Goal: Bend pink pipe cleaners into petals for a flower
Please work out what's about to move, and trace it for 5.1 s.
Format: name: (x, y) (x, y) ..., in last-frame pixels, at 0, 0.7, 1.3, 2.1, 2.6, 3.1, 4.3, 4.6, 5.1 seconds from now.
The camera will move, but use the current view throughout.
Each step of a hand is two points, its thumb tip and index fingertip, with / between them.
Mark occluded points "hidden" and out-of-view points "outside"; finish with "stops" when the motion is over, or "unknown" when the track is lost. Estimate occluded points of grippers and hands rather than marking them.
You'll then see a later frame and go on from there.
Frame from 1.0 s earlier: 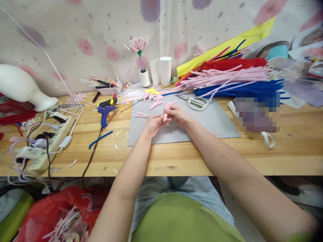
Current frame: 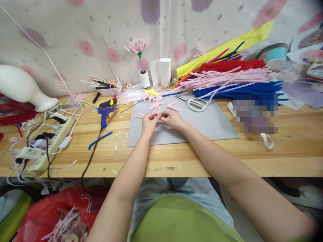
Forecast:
pink pipe cleaner petal: (157, 112) (160, 114) (164, 115) (162, 116) stops
left hand: (160, 114)/(158, 114) (164, 118)/(159, 120) (165, 118)/(162, 119) (163, 118)/(161, 119) (163, 117)/(161, 120) (163, 116)/(161, 118) (162, 117)/(161, 119) (163, 117)/(161, 120) (162, 118)/(163, 124)
right hand: (160, 118)/(160, 120) (161, 115)/(163, 116) (161, 113)/(162, 115) (159, 116)/(158, 115) (162, 116)/(159, 113) (161, 116)/(159, 111) (163, 117)/(163, 112) stops

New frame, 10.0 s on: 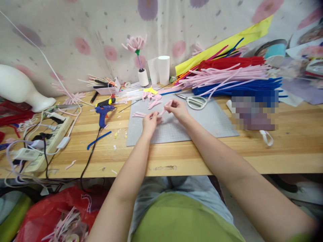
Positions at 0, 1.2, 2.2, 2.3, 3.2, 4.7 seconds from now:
left hand: (159, 111)/(160, 113) (164, 113)/(162, 115) (163, 113)/(162, 118) (164, 112)/(162, 118) (165, 108)/(163, 113) (164, 111)/(163, 113)
right hand: (163, 107)/(168, 107) (160, 112)/(162, 112) (159, 111)/(161, 112) (158, 111)/(161, 112) (162, 106)/(164, 109) (162, 111)/(160, 107)

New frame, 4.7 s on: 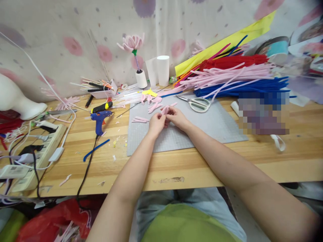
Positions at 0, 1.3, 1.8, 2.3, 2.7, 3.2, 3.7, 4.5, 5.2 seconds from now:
pink pipe cleaner petal: (166, 112) (166, 116) (166, 119) (159, 114) (161, 116) (163, 116) (162, 119) (164, 119) (163, 116)
left hand: (166, 115)/(165, 118) (169, 116)/(166, 120) (167, 117)/(165, 119) (160, 112)/(160, 116) (159, 113)/(158, 114) (160, 118)/(159, 121) (162, 118)/(161, 119) stops

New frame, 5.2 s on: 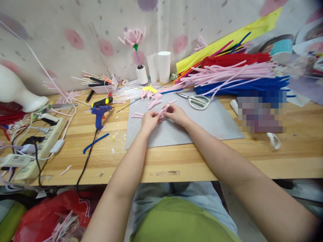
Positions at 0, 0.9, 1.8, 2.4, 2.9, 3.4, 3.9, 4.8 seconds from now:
right hand: (163, 113)/(162, 110) (163, 113)/(162, 110) (163, 112)/(164, 110) (162, 112)/(165, 109) (163, 113)/(164, 109) (161, 111)/(163, 110) (165, 110)/(165, 111) (165, 111)/(166, 116)

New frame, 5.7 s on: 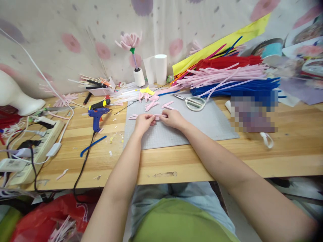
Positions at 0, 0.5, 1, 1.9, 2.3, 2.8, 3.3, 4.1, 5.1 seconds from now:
left hand: (157, 116)/(157, 118) (156, 115)/(157, 117) (156, 114)/(154, 113) (158, 117)/(155, 112) (155, 114)/(154, 117) (157, 115)/(157, 113) (157, 115)/(157, 115) (158, 116)/(157, 113) (157, 114)/(155, 111)

